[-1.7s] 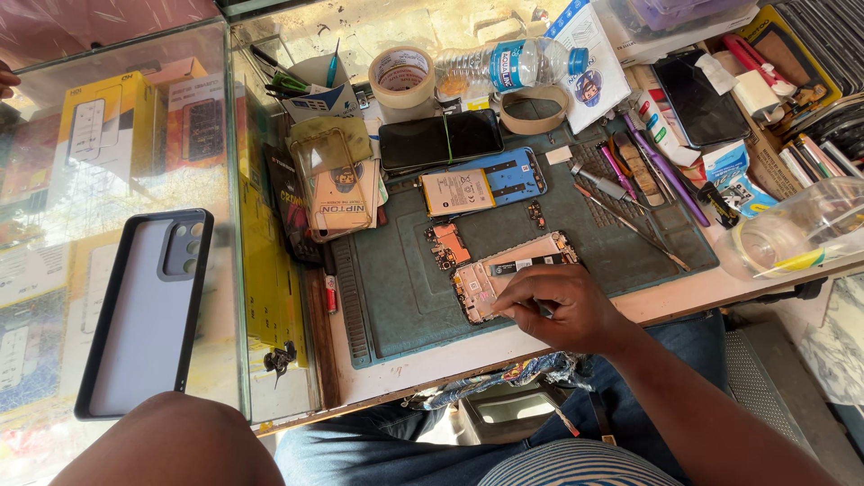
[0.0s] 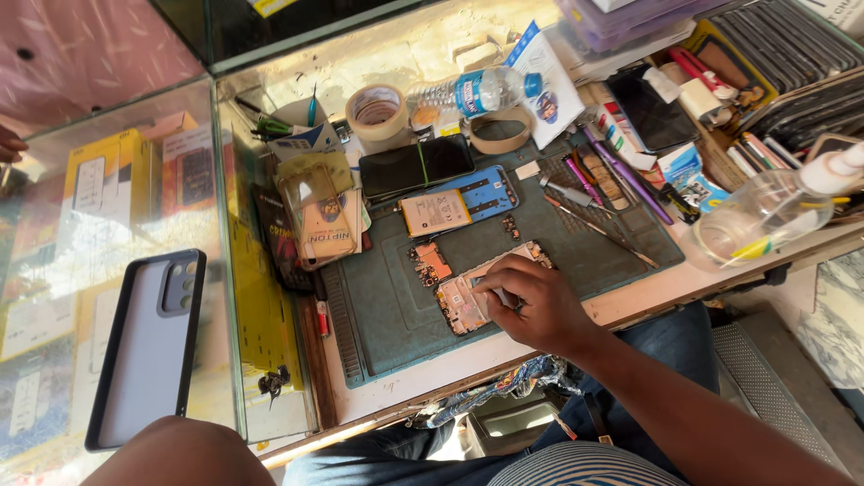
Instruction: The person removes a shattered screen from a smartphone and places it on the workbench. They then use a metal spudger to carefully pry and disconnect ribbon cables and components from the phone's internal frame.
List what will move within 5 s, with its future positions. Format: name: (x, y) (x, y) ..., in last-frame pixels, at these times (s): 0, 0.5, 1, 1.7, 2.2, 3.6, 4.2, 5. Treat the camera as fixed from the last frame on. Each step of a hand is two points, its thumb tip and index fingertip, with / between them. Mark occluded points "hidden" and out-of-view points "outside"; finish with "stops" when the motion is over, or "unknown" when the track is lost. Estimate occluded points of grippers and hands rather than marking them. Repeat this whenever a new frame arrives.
thin metal spudger: (502, 297) (473, 316) (472, 307) (471, 306) (472, 306) (468, 300) stops
right hand: (486, 297)/(479, 289) (473, 306)/(464, 300) stops

